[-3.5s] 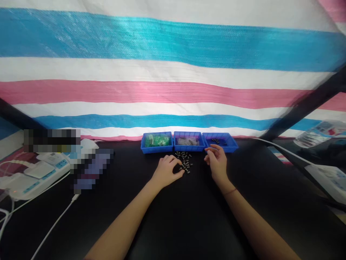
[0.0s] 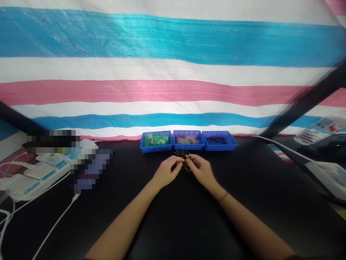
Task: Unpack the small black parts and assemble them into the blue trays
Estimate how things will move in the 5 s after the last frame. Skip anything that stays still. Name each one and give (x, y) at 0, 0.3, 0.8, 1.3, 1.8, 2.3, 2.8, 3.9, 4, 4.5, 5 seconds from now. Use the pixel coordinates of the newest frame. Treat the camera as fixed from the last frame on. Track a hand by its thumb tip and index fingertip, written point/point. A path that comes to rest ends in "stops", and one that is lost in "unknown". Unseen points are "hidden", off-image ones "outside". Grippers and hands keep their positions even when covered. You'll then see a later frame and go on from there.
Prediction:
small black part: (187, 158) (210, 144) hidden hidden hidden hidden hidden hidden hidden hidden hidden
left hand: (181, 164)/(185, 162) (183, 167)/(186, 166) (184, 171)/(183, 169) (182, 165)/(185, 165) (182, 163)/(185, 160) (182, 163)/(184, 160) (183, 164)/(186, 162) (183, 165)/(185, 159) (183, 165)/(186, 159) (181, 164)/(185, 158) (187, 171)/(190, 168)
right hand: (189, 159)/(187, 157) (212, 142)/(208, 145) (196, 153)/(194, 159) (186, 164)/(184, 162) (185, 164)/(184, 162) (185, 164)/(183, 161) (186, 164)/(186, 162) (186, 165)/(185, 164) (186, 165)/(186, 164) (185, 164)/(184, 161) (209, 147)/(210, 142)

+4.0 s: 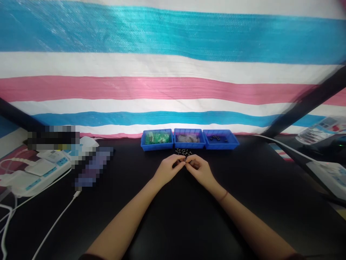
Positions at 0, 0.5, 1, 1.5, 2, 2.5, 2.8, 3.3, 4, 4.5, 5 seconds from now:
small black part: hidden hidden hidden hidden hidden (184, 161) (184, 161) (184, 160) (185, 160) (185, 161) (196, 151)
left hand: (184, 163)/(186, 158) (182, 163)/(186, 157) (187, 170)/(190, 166) (186, 167)/(187, 167) (180, 165)/(182, 163) (182, 164)/(184, 161) (182, 164)/(186, 158) (181, 162)/(185, 158) (183, 162)/(186, 160) (183, 164)/(188, 158) (181, 162)/(184, 157)
right hand: (186, 163)/(187, 163) (186, 163)/(185, 160) (210, 146)/(211, 141) (194, 156)/(192, 156) (189, 161)/(186, 163) (188, 162)/(185, 162) (187, 164)/(185, 161) (186, 163)/(185, 162) (187, 164)/(184, 161) (186, 163)/(185, 160) (198, 151)/(199, 150)

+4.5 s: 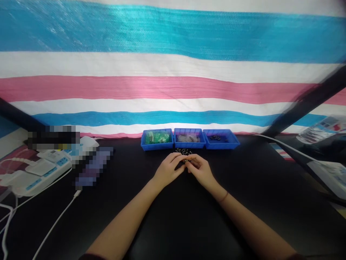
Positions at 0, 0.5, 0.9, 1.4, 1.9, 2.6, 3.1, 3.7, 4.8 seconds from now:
small black part: (185, 161) (196, 151) hidden hidden hidden hidden hidden hidden hidden
left hand: (184, 164)/(188, 158) (182, 161)/(184, 157) (180, 166)/(175, 164) (182, 163)/(183, 163) (182, 162)/(184, 159) (181, 161)/(184, 157) (183, 161)/(185, 158) (182, 162)/(186, 155) (183, 161)/(184, 160)
right hand: (186, 163)/(185, 160) (198, 151)/(199, 149) (210, 145)/(213, 140) (185, 164)/(183, 163) (187, 162)/(185, 160) stops

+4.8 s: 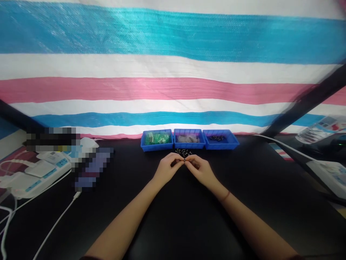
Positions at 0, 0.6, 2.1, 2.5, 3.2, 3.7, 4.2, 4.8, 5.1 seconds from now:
small black part: (184, 160) (186, 161) (187, 163) (186, 162) (186, 161) (186, 163) (186, 162) (198, 149) hidden
right hand: (187, 163)/(186, 160) (187, 163)/(188, 157) (188, 162)/(185, 163) (186, 164)/(187, 163) (188, 161)/(184, 161) (186, 165)/(188, 163) (186, 164)/(185, 161) (201, 151)/(201, 147) (215, 144)/(218, 136)

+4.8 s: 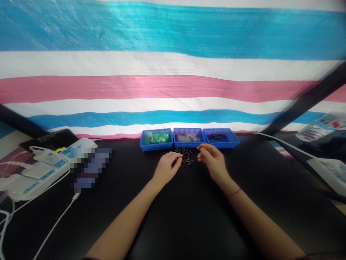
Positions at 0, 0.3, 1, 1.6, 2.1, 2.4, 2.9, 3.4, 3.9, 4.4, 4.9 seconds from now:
small black part: hidden hidden hidden (185, 161) (185, 161) (185, 161) (185, 161) (186, 162) (189, 155) hidden hidden
right hand: (201, 149)/(201, 146) (216, 142)/(218, 134) (190, 162)/(187, 160) (188, 163)/(186, 161) (187, 164)/(186, 160) (186, 163)/(186, 158) (187, 163)/(185, 160) (186, 165)/(186, 162) (192, 158)/(191, 155) (213, 144)/(214, 139) (187, 164)/(185, 160)

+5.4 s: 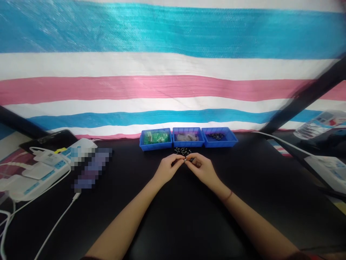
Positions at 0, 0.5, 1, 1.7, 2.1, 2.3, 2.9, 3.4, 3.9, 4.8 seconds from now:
small black part: (184, 160) (184, 160) (186, 161) (184, 158) (212, 142) hidden hidden hidden hidden hidden
left hand: (182, 160)/(186, 158) (182, 160)/(184, 157) (184, 161)/(187, 159) (182, 160)/(184, 157) (175, 155)/(177, 151) (175, 158)/(176, 152) (180, 161)/(181, 160) (182, 161)/(183, 158) stops
right hand: (187, 161)/(186, 158) (186, 161)/(185, 156) (186, 163)/(187, 162) (186, 162)/(185, 156) (211, 142)/(213, 140) (216, 141)/(218, 136) (191, 158)/(188, 156) (185, 162)/(184, 160) stops

